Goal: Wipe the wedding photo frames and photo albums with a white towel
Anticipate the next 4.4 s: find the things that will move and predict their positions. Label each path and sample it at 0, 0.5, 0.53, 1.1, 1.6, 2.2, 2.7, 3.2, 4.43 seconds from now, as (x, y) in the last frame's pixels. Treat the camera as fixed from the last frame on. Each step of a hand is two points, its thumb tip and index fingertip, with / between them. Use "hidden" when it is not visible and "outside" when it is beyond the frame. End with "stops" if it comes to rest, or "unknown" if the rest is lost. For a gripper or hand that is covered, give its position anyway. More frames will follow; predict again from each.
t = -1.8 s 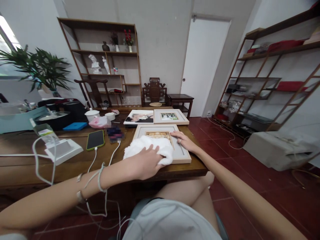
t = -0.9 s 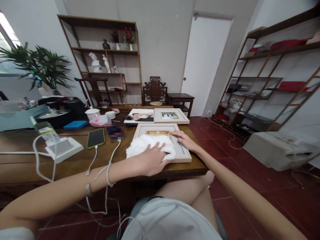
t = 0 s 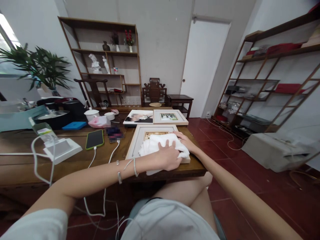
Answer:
white towel: (163, 147) (141, 147) (141, 146) (160, 125) (143, 128) (143, 137) (146, 128) (135, 114) (132, 113)
left hand: (181, 159)/(178, 159) (154, 152)/(153, 150) (153, 149)/(153, 146) (164, 135)/(168, 134) (147, 137)/(151, 133) (152, 143)/(151, 143) (148, 132)/(155, 127) (133, 103)/(134, 103) (137, 121)/(140, 121)

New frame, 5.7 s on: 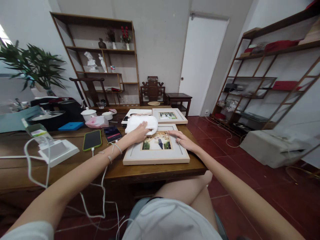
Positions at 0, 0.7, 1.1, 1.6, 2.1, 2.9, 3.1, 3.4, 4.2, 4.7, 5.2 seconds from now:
white towel: (142, 125) (142, 130) (143, 142) (143, 130) (149, 151) (154, 139) (161, 150) (161, 145) (162, 124) (144, 125) (145, 143)
left hand: (145, 134)/(149, 131) (151, 140)/(155, 135) (155, 154)/(157, 154) (158, 138)/(158, 134) (163, 164)/(165, 163) (168, 149)/(170, 149) (178, 162)/(178, 159) (180, 156)/(181, 155) (165, 131)/(172, 131) (148, 133)/(153, 134) (146, 154)/(156, 152)

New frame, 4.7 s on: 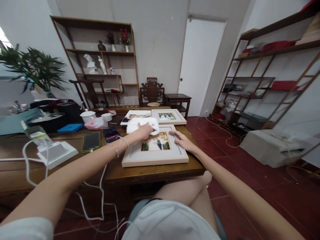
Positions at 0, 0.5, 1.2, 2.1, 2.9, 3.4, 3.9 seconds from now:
white towel: (143, 126) (144, 144) (137, 133) (138, 133) (154, 148) (138, 139) (139, 131)
left hand: (147, 134)/(152, 134) (145, 155)/(155, 152) (140, 142)/(146, 142) (147, 143)/(148, 143) (163, 161)/(165, 160) (145, 149)/(150, 147) (148, 141)/(149, 139)

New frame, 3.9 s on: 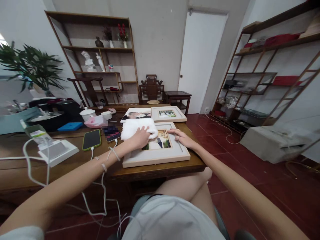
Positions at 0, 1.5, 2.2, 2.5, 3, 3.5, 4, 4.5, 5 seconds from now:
white towel: (139, 129) (152, 130) (159, 137) (151, 127) (123, 102) (134, 126) (135, 140) (136, 130) (138, 136)
left hand: (148, 139)/(149, 137) (163, 141)/(166, 137) (170, 148)/(174, 144) (157, 137)/(163, 133) (127, 113)/(134, 109) (137, 134)/(142, 135) (141, 151)/(147, 149) (141, 139)/(146, 139) (146, 144)/(151, 143)
right hand: (176, 139)/(167, 132) (174, 137)/(168, 130) (173, 131)/(169, 126) (175, 138)/(166, 132) (177, 139)/(166, 134) stops

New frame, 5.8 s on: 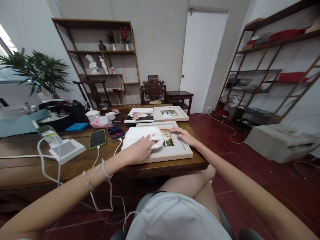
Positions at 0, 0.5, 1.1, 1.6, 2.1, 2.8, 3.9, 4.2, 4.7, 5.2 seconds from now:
white towel: (142, 138) (140, 133) (142, 123) (146, 148) (147, 123) (154, 140) (159, 124) (162, 132) (164, 147) (164, 144)
left hand: (151, 148)/(156, 145) (150, 142)/(149, 143) (153, 130)/(153, 128) (159, 160)/(160, 161) (158, 132)/(158, 129) (165, 150)/(167, 146) (170, 133)/(173, 128) (176, 142)/(177, 140) (176, 160)/(175, 159) (171, 156)/(178, 153)
right hand: (179, 137)/(169, 132) (178, 137)/(170, 132) (179, 137)/(170, 132) (179, 137)/(170, 132) (179, 137)/(170, 131) (179, 137)/(170, 131) (176, 129)/(173, 122) (178, 127)/(174, 122) (177, 136)/(170, 131) (179, 135)/(172, 127)

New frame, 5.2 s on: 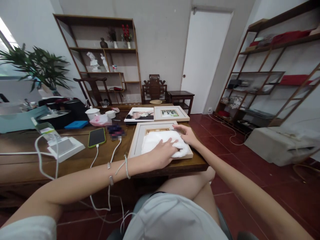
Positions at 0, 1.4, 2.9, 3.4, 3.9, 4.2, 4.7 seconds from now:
white towel: (163, 144) (131, 134) (138, 136) (140, 123) (148, 143) (146, 123) (146, 147)
left hand: (171, 157)/(178, 153) (138, 135)/(139, 133) (141, 146)/(148, 145) (147, 131)/(149, 130) (156, 153)/(161, 151) (154, 134)/(157, 128) (157, 158)/(157, 157)

